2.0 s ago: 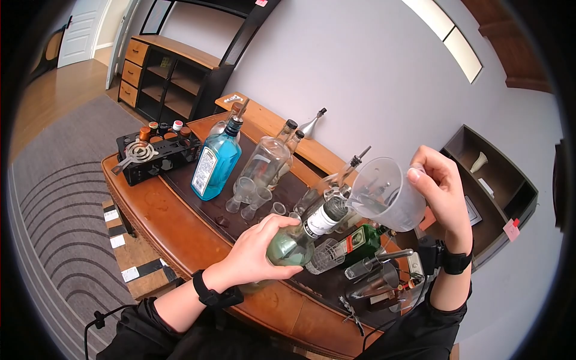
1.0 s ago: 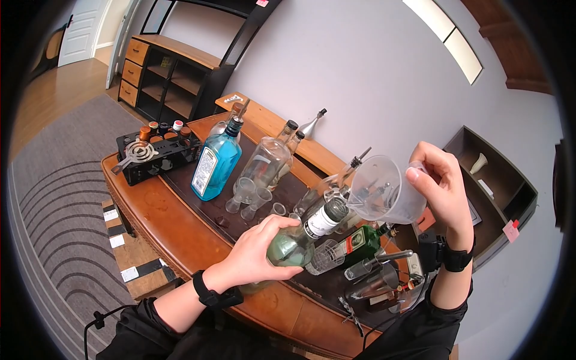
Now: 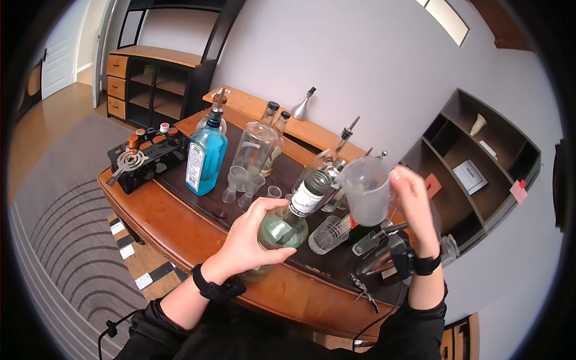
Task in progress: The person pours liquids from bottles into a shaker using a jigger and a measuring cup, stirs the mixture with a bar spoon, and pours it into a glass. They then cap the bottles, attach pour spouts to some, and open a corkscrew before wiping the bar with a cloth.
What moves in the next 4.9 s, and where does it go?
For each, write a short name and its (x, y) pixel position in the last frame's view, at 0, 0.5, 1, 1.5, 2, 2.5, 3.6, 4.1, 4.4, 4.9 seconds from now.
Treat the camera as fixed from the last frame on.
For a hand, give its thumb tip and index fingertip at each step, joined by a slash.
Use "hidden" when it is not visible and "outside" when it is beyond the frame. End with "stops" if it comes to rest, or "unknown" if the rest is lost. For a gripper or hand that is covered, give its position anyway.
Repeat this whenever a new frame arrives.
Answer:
pale green rum bottle with white label: (283, 229) (282, 237) (263, 235) (263, 235) (304, 255) (302, 253) (278, 223) (266, 193) (291, 198) (295, 198)
translucent plastic measuring cup: (367, 191) (308, 239) stops
left hand: (291, 251)/(285, 204) (293, 251)/(286, 203) (233, 227)/(224, 220) (234, 227)/(231, 219) (294, 251)/(282, 198) (297, 255)/(282, 192) (284, 251)/(269, 191) (273, 203)/(250, 158) (302, 209)/(288, 166) (304, 215)/(295, 174)
right hand: (390, 172)/(395, 191) (325, 246)/(319, 255) (335, 256)/(330, 255) (338, 258)/(332, 259) (335, 262)/(333, 262) (334, 260)/(332, 259) (331, 263)/(330, 263) (331, 266)/(331, 265) stops

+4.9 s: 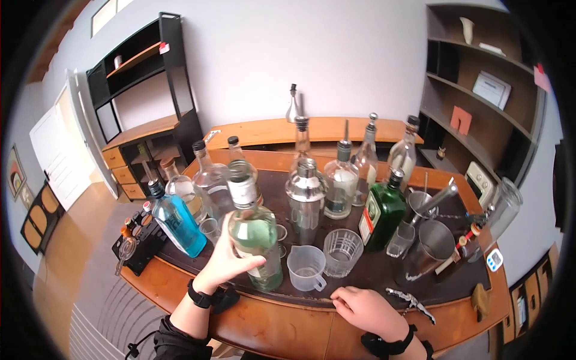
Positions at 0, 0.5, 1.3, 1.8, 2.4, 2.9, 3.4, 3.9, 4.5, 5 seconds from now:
brown-topped cork stopper: hidden (140, 208) hidden hidden (103, 129) (227, 152) (234, 150) stops
left hand: (266, 260)/(246, 211) (263, 266)/(243, 216) (149, 200)/(148, 195) (157, 210)/(157, 203) (97, 139)/(92, 120) (226, 160)/(230, 138) (236, 156)/(246, 138) (253, 179)/(249, 135) (249, 177)/(242, 135) (249, 175)/(246, 138)
right hand: (338, 303)/(338, 299) (336, 297)/(331, 293) (352, 282)/(345, 285) (352, 286)/(347, 285) (353, 289)/(348, 288) (353, 292)/(351, 291) (352, 292)/(348, 291) (350, 293)/(349, 292) stops

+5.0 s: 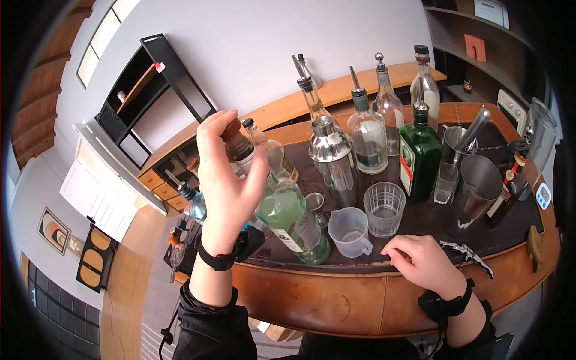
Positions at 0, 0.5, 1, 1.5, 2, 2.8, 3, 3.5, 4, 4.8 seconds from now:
pale green rum bottle with white label: (292, 216) (292, 216) (292, 216) (292, 216) (292, 216) (213, 145) (251, 134) (285, 160) stops
brown-topped cork stopper: (231, 130) (231, 132) (231, 131) (227, 129) (227, 129) (93, 61) (164, 57) (243, 93) (250, 89) (250, 89)
left hand: (253, 149)/(235, 114) (254, 151)/(233, 117) (257, 152)/(234, 116) (258, 168)/(211, 116) (296, 226)/(253, 172) (206, 129)/(168, 105) (256, 119)/(215, 102) (296, 150)/(261, 134) (292, 155)/(262, 134) (350, 254)/(332, 194)
right hand: (393, 253)/(391, 252) (393, 253)/(391, 253) (393, 253)/(390, 253) (394, 257)/(393, 256) (393, 258)/(392, 256) (394, 258)/(393, 256) (395, 260)/(396, 258) (393, 262)/(399, 261) (394, 263)/(398, 262) (386, 260)/(380, 236)

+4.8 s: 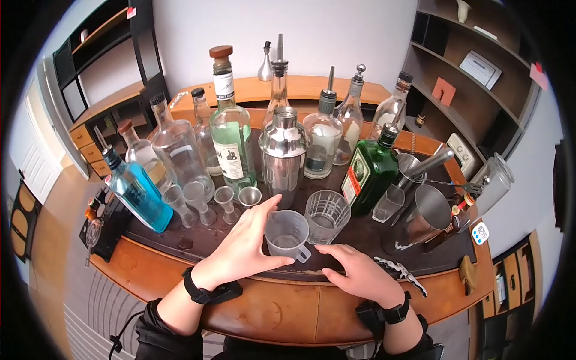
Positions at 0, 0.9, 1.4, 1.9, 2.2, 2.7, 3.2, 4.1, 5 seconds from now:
translucent plastic measuring cup: (287, 236) (292, 236) (292, 236) (300, 244) (299, 251) (326, 250) (355, 229) (365, 226) (364, 226)
cut-pattern rocks glass: (326, 217) (326, 217) (326, 217) (326, 217) (326, 217) (326, 217) (330, 204) (326, 208) (323, 217)
left hand: (288, 261)/(279, 194) (289, 259)/(273, 196) (287, 261)/(272, 196) (290, 272)/(286, 204) (293, 281)/(294, 206) (311, 249)/(317, 226) (329, 227)/(308, 195) (339, 223)/(309, 191) (333, 235)/(309, 195)
right hand: (326, 272)/(322, 246) (319, 269)/(314, 239) (322, 266)/(320, 231) (317, 275)/(314, 265) (316, 285)/(316, 278) (358, 273)/(366, 271) (376, 251)/(384, 253) (368, 254)/(375, 240) (361, 261)/(369, 257)

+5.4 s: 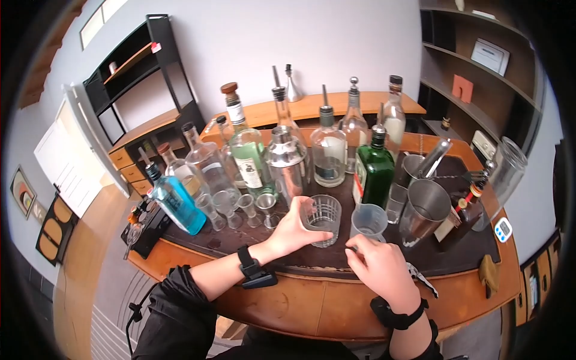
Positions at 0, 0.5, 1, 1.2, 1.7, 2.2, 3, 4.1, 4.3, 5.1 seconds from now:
cut-pattern rocks glass: (322, 220) (321, 222) (309, 226) (302, 222) (297, 227) (297, 227) (297, 227) (297, 227) (297, 227) (341, 196)
left hand: (329, 236)/(310, 201) (328, 238)/(313, 206) (313, 237)/(303, 210) (309, 237)/(296, 205) (303, 245)/(292, 210) (303, 246)/(293, 210) (303, 247)/(292, 210) (304, 247)/(293, 211) (304, 247)/(293, 211) (349, 220)/(336, 162)
right hand: (349, 253)/(356, 250) (349, 255)/(356, 251) (349, 255)/(354, 251) (347, 257)/(352, 253) (344, 256)/(355, 257) (342, 257)/(352, 258) (344, 258)/(349, 257) (342, 259)/(349, 259) (342, 260)/(350, 259) (341, 266)/(350, 264)

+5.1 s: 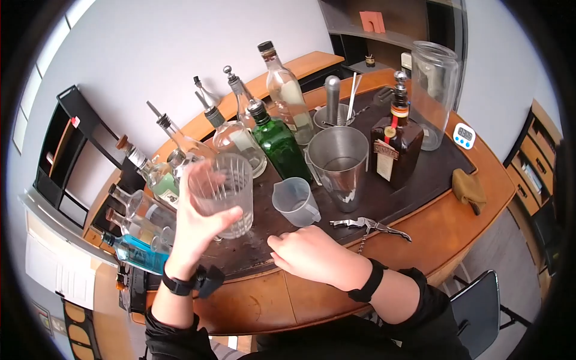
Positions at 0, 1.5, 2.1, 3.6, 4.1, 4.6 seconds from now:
cut-pattern rocks glass: (223, 194) (305, 120) (227, 216) (247, 220) stops
left hand: (240, 213)/(211, 164) (296, 135)/(335, 95) (241, 229)/(211, 197) (136, 254)/(122, 251) (139, 255)/(125, 251) (141, 253)/(126, 251)
right hand: (276, 254)/(284, 248) (281, 256)/(283, 251) (279, 260)/(286, 255) (273, 257)/(278, 254) (262, 253)/(270, 250) (268, 251)/(279, 248)

